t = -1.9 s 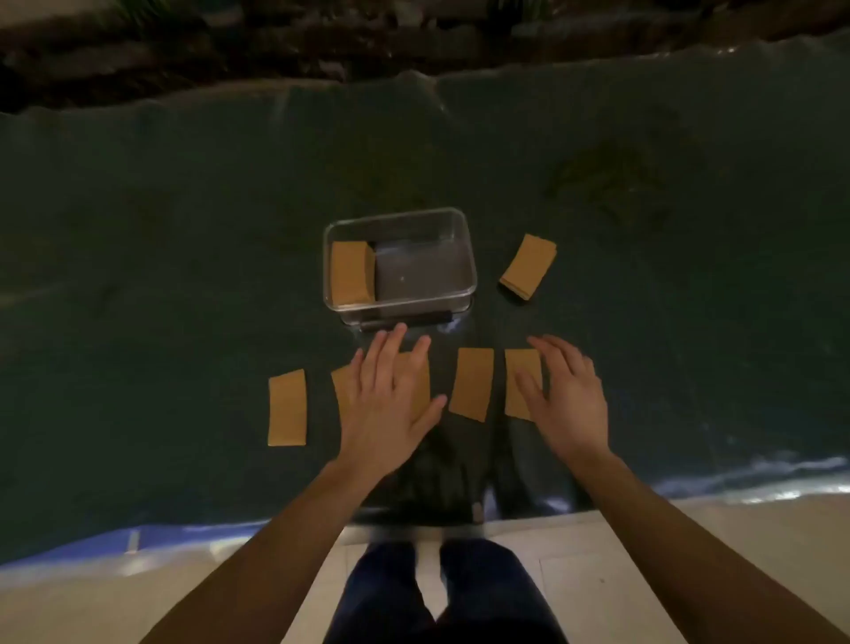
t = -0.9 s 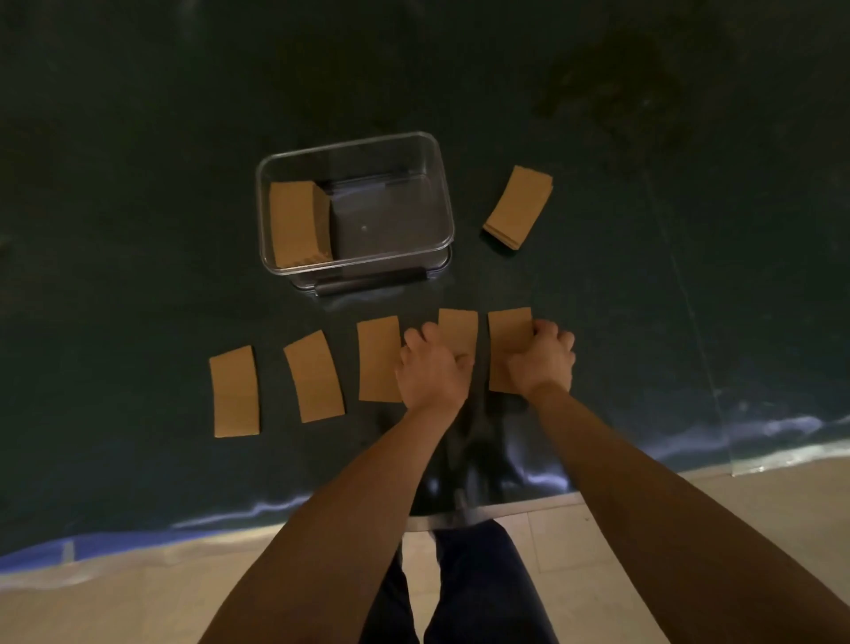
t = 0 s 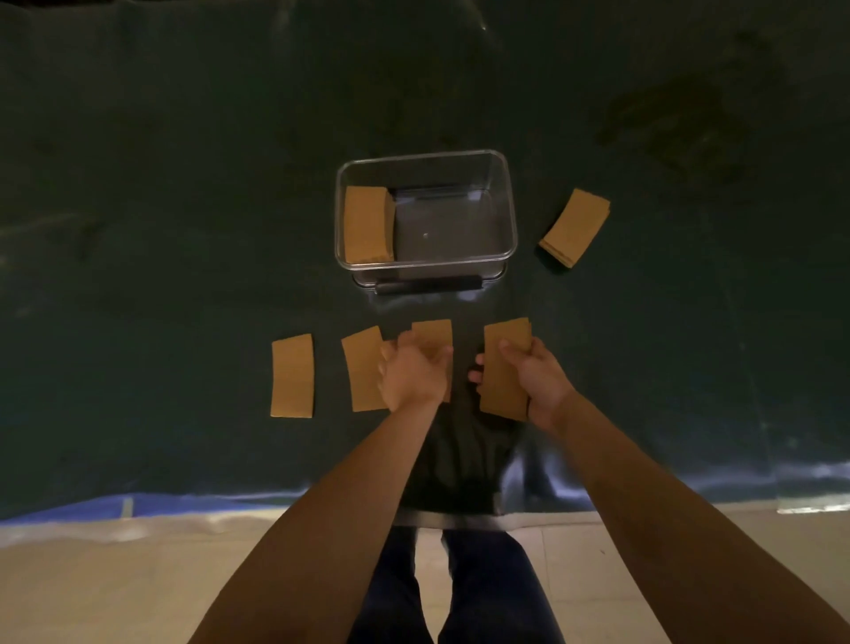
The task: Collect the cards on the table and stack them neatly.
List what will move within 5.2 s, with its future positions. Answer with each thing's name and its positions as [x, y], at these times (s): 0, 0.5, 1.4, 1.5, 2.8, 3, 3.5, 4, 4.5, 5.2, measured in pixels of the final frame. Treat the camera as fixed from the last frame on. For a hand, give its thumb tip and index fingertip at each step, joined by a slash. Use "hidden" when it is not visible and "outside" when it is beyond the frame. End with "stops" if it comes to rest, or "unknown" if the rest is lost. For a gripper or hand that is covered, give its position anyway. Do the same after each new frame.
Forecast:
brown cardboard card: [505, 369] [503, 374] [457, 379] [445, 382] [393, 393] [391, 390] [362, 415] [347, 417] [340, 432] [325, 397]
brown cardboard card: [434, 356] [408, 358] [316, 375] [297, 384] hidden hidden hidden hidden hidden hidden
left hand: [449, 348]/[417, 339] [395, 345]/[395, 350] [300, 359]/[292, 358] [285, 368]/[274, 372] [391, 361]/[379, 352] [404, 432]/[378, 305] [393, 470]/[389, 309] [391, 472]/[362, 294] [346, 349]/[366, 327] [345, 324]/[364, 301]
right hand: [499, 344]/[501, 344] [501, 347]/[499, 327] [453, 350]/[449, 323] [445, 355]/[438, 327] [381, 356]/[380, 337] [375, 351]/[373, 328] [360, 344]/[346, 334] [336, 352]/[354, 299] [301, 409]/[347, 298] [300, 421]/[326, 318]

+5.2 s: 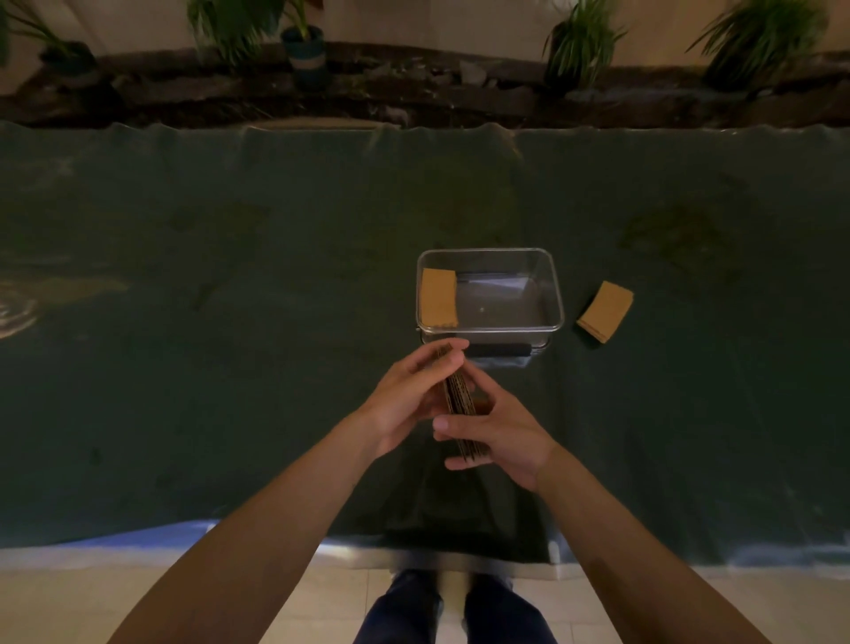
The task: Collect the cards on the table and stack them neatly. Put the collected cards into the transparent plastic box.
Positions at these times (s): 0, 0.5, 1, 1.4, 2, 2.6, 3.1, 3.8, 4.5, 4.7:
brown cardboard card: [461, 409] [458, 389] [537, 343] [640, 299] [621, 303] [612, 304] [615, 305] [622, 304] [492, 392] [465, 410]
left hand: [467, 360]/[470, 348] [481, 356]/[478, 337] [578, 302]/[556, 286] [645, 279]/[607, 272] [602, 295]/[597, 295] [600, 294]/[589, 298] [602, 298]/[603, 310] [606, 324]/[603, 302] [493, 369]/[488, 374] [481, 388]/[466, 386]
right hand: [432, 430]/[443, 358] [418, 418]/[438, 348] [538, 343]/[548, 331] [642, 298]/[642, 301] [626, 305]/[626, 312] [613, 308]/[639, 313] [609, 298]/[624, 323] [601, 305]/[612, 296] [473, 416]/[481, 384] [455, 431]/[458, 400]

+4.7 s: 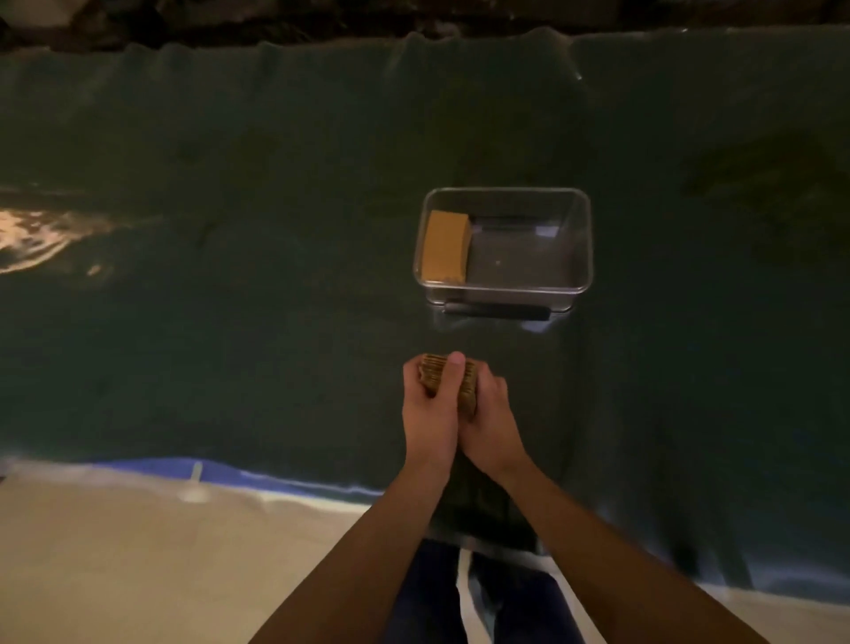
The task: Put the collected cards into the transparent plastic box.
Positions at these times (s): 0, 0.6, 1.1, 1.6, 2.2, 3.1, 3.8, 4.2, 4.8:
brown cardboard card: [448, 381] [400, 385] [397, 381] [386, 378] [382, 389] [374, 391] [369, 390] [368, 394] [391, 404]
left hand: [462, 359]/[450, 354] [410, 366]/[404, 356] [400, 358]/[398, 348] [371, 341]/[397, 353] [357, 362]/[364, 370] [394, 419]/[393, 371] [332, 377]/[344, 358] [344, 370]/[348, 365] [382, 352]/[383, 324]
right hand: [437, 402]/[447, 368] [394, 402]/[417, 370] [387, 399]/[413, 375] [376, 397]/[397, 359] [382, 410]/[398, 374] [395, 406]/[403, 387] [378, 410]/[387, 372] [371, 415]/[382, 382] [374, 416]/[389, 379]

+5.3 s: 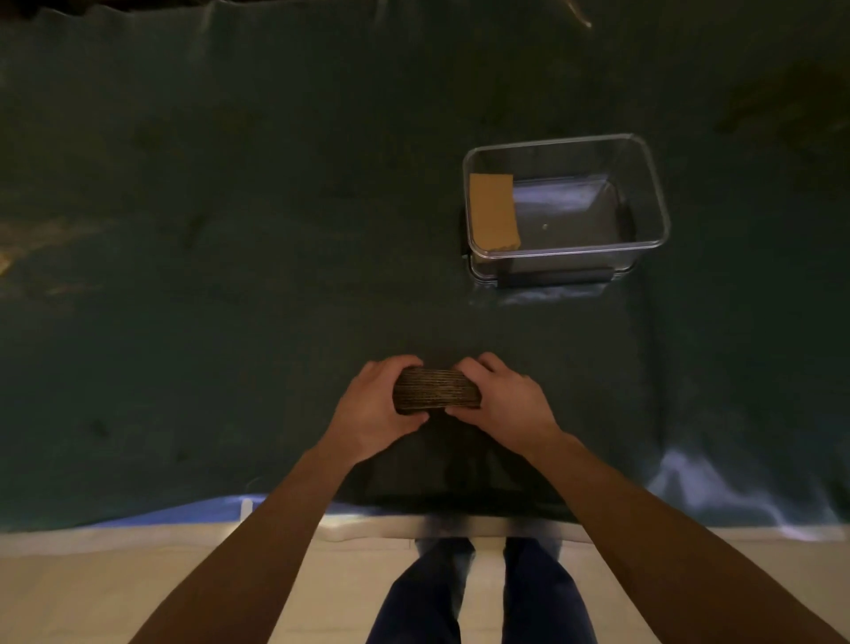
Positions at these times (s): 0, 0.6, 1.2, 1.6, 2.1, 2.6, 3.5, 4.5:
brown cardboard card: [437, 389] [443, 378] [523, 288] [643, 154] [725, 127] [679, 111] [663, 120] [611, 205]
left hand: [426, 417]/[422, 364] [427, 401]/[417, 367] [515, 284]/[497, 257] [673, 141]/[614, 135] [787, 78]/[689, 85] [708, 45]/[660, 77] [667, 75]/[638, 95] [600, 195]/[604, 202]
right hand: [448, 410]/[453, 376] [454, 401]/[469, 370] [532, 310]/[543, 295] [687, 159]/[658, 173] [744, 41]/[682, 85] [685, 39]/[656, 75] [653, 67]/[642, 88] [663, 151]/[619, 186]

